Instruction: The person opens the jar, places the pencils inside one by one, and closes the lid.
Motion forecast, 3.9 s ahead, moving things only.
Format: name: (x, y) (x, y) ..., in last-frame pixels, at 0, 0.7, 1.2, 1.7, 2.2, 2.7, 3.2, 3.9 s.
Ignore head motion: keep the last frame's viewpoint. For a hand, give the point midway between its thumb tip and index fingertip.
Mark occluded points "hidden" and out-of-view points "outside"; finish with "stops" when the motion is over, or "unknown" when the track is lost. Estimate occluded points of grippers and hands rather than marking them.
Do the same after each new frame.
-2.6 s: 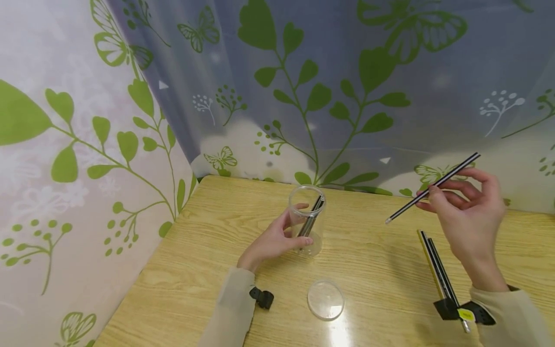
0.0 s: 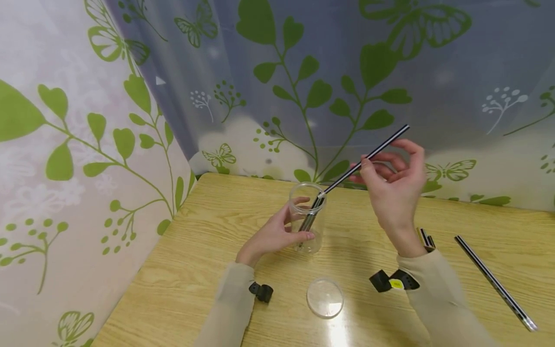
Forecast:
black striped pencil: (364, 160) (341, 168) (334, 172) (329, 175) (324, 180) (312, 197) (312, 215) (312, 217)
right hand: (369, 154) (347, 162) (339, 166) (335, 165) (334, 164) (325, 175) (322, 183) (321, 186)

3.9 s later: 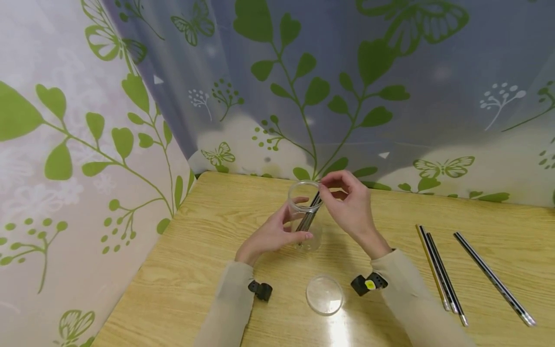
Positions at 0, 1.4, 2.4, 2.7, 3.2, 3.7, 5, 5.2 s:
right hand: (319, 184) (362, 202) (388, 228) (399, 234) (411, 246) (408, 250) (409, 247) (412, 242)

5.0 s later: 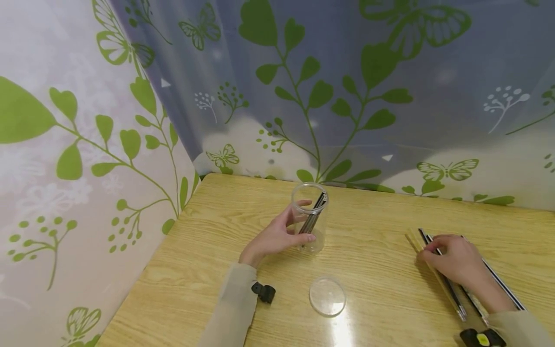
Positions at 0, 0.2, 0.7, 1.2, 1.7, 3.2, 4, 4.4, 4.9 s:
yellow pencil: (431, 270) (433, 264) (435, 251) (433, 237) (427, 221) (414, 185) (396, 162) (380, 156) (358, 161)
right hand: (413, 250) (416, 245) (420, 231) (423, 221) (421, 207) (424, 168) (413, 147) (399, 140) (373, 145)

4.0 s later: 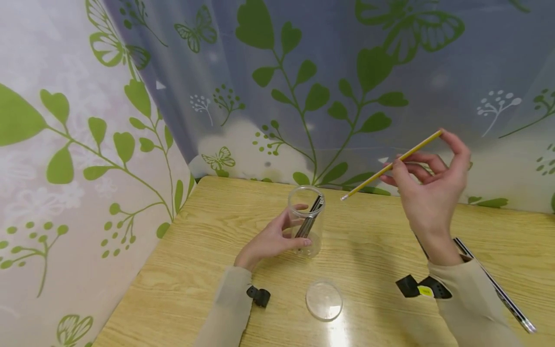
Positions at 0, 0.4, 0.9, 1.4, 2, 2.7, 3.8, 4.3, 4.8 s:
yellow pencil: (392, 165) (376, 159) (353, 163) (329, 180) (320, 187) (308, 207) (307, 219) stops
right hand: (408, 150) (394, 142) (369, 148) (343, 160) (332, 169) (321, 181) (318, 191) stops

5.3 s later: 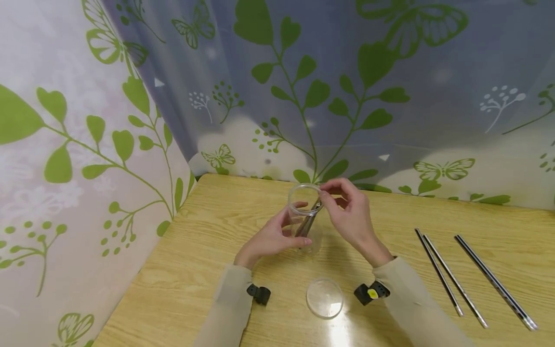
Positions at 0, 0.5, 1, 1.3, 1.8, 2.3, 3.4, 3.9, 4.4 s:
right hand: (318, 190) (330, 195) (352, 205) (370, 213) (392, 229) (412, 239) (429, 252) stops

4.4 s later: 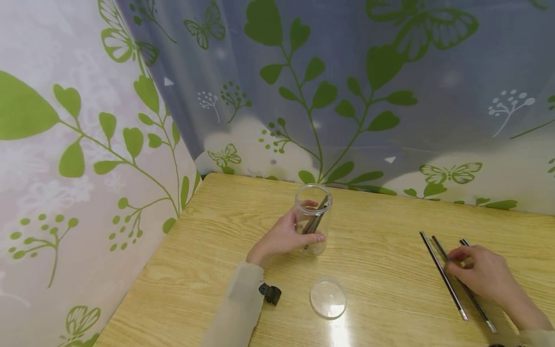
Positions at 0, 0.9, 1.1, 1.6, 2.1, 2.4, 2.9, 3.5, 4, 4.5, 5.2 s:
black and white striped pencil: (464, 283) (469, 253) (471, 245) (473, 230) (473, 220) (471, 213) (480, 199) (473, 190) (460, 183) (447, 179) (414, 176)
right hand: (437, 257) (456, 231) (464, 222) (478, 204) (478, 197) (478, 190) (490, 180) (492, 170) (481, 168) (467, 166) (434, 162)

